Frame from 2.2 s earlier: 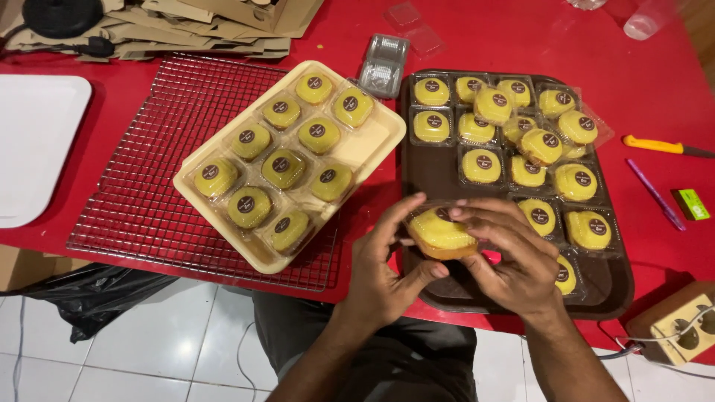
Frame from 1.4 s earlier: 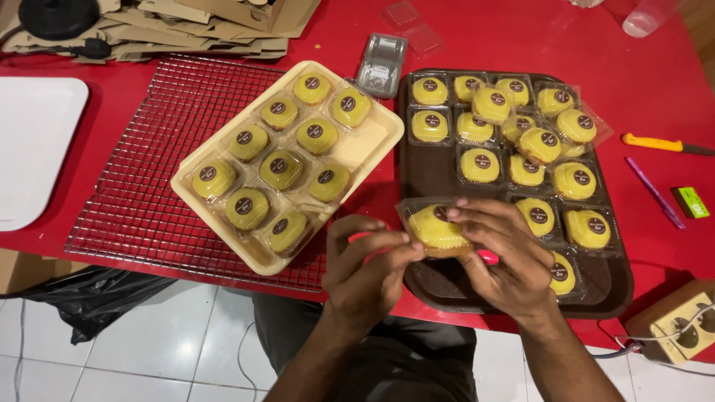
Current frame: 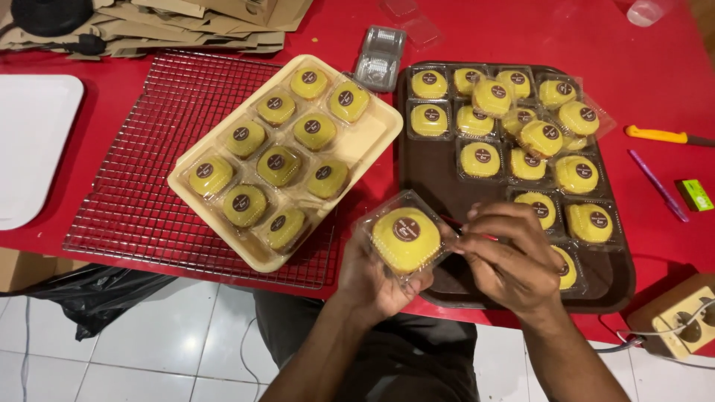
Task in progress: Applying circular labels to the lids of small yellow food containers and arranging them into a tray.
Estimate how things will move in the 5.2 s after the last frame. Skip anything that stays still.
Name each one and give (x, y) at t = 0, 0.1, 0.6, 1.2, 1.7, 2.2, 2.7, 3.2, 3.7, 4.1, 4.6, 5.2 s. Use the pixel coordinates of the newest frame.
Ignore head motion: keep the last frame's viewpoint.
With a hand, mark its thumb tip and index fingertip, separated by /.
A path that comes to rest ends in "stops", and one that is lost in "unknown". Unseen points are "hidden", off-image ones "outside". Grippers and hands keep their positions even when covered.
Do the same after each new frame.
yellow cake in clear labeled container: (406, 238) (412, 240) (423, 236) (419, 230) (434, 228) (429, 228) (432, 227) (424, 211) (439, 172) (446, 174) (447, 173) (428, 179)
left hand: (382, 205)/(425, 225) (388, 203)/(431, 226) (365, 200)/(432, 212) (357, 205)/(438, 202) (406, 235)/(444, 224) (399, 227)/(440, 218) (435, 260)/(413, 189) (436, 248)/(393, 185) (433, 199)/(413, 142) (430, 198)/(421, 142) (450, 211)/(423, 142) (435, 208)/(398, 161)
right hand: (452, 237)/(455, 244) (461, 235)/(460, 248) (470, 220)/(470, 240) (458, 244)/(479, 260) (479, 229)/(499, 260) (468, 244)/(482, 263) (471, 243)/(485, 248) (458, 210)/(456, 171) (460, 180)/(469, 149) (475, 179)/(475, 152) (488, 178)/(477, 148) (466, 191)/(466, 168)

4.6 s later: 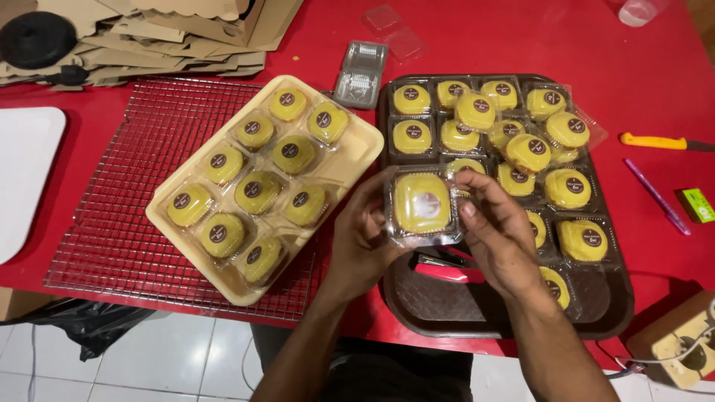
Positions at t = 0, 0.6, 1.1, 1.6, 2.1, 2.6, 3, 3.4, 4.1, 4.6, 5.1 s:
yellow cake in clear labeled container: (422, 203) (401, 214) (398, 219) (399, 226) (409, 237) (406, 246) (385, 244) (399, 244) (392, 247) (382, 248) (358, 233)
left hand: (425, 245)/(396, 172) (412, 239)/(371, 192) (409, 247)/(369, 188) (394, 237)/(389, 209) (409, 251)/(386, 210) (391, 246)/(388, 235) (373, 235)/(382, 243) (387, 244)/(399, 255) (385, 247)/(394, 261) (382, 244)/(392, 253) (335, 244)/(306, 201)
right hand: (465, 207)/(454, 174) (444, 220)/(444, 196) (448, 216)/(447, 205) (430, 240)/(443, 206) (426, 236)/(441, 211) (430, 235)/(444, 207) (423, 250)/(429, 232) (442, 240)/(440, 245) (440, 239)/(435, 252) (437, 232)/(434, 245) (414, 197)/(419, 202)

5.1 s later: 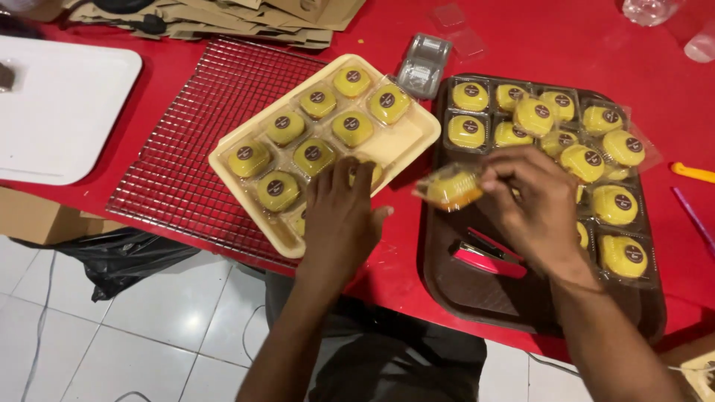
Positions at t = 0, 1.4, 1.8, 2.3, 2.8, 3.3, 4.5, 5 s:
yellow cake in clear labeled container: (452, 188) (414, 154) stops
yellow cake in clear labeled container: (576, 298) (576, 298) (576, 298) (576, 298) (576, 298) (576, 298) (539, 145) (587, 134)
yellow cake in clear labeled container: (389, 104) (384, 105) (385, 105) (382, 106) (422, 98) stops
left hand: (388, 215)/(369, 169) (331, 224)/(348, 188) (344, 243)/(330, 185) (322, 247)/(312, 211) (428, 249)/(422, 215) (463, 262)/(469, 218) (605, 182)/(597, 111) (640, 170)/(656, 66)
right hand: (479, 178)/(483, 184) (410, 127)/(404, 101) (401, 113)/(399, 97) (404, 123)/(404, 98) (476, 142)/(472, 124) (537, 227)/(536, 188) (625, 226)/(688, 130) (684, 182)/outside

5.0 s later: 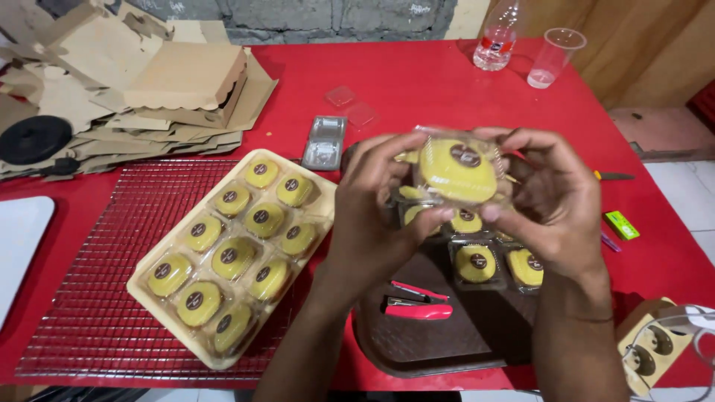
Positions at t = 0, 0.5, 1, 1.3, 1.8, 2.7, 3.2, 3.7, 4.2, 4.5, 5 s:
yellow cake in clear labeled container: (457, 170) (461, 144) (443, 151) (445, 166) (401, 194) (405, 214) (408, 219) (389, 220) (367, 240) (368, 261) (377, 268)
left hand: (445, 212)/(421, 136) (419, 162)/(452, 119) (393, 174)/(438, 125) (395, 182)/(449, 142) (428, 220)/(376, 144) (412, 233)/(375, 170) (413, 237)/(373, 173) (388, 232)/(360, 188) (372, 250)/(357, 236) (367, 277)/(359, 273) (366, 291)/(361, 291)
right hand: (481, 213)/(502, 149) (492, 164)/(508, 131) (468, 185)/(501, 154) (480, 183)/(477, 161) (422, 211)/(417, 192) (420, 242)/(412, 199) (425, 243)/(408, 201) (404, 232)/(397, 204) (390, 246)/(383, 243) (385, 267)/(383, 265) (392, 263)/(402, 267)

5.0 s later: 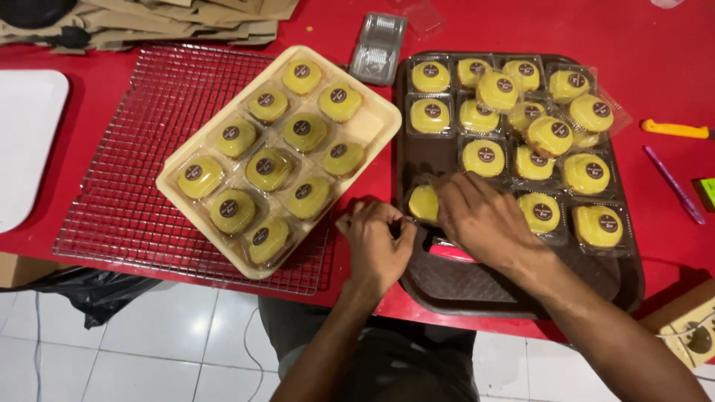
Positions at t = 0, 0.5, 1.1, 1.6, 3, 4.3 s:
left hand: (405, 226)/(399, 225) (404, 226)/(399, 226) (404, 222)/(398, 223) (412, 227)/(397, 221) (432, 140)/(429, 128) (426, 150)/(427, 160)
right hand: (443, 200)/(452, 207) (462, 195)/(461, 191) (478, 184)/(479, 179) (488, 156)/(476, 158) (463, 142)/(457, 133) (445, 158)/(438, 135)

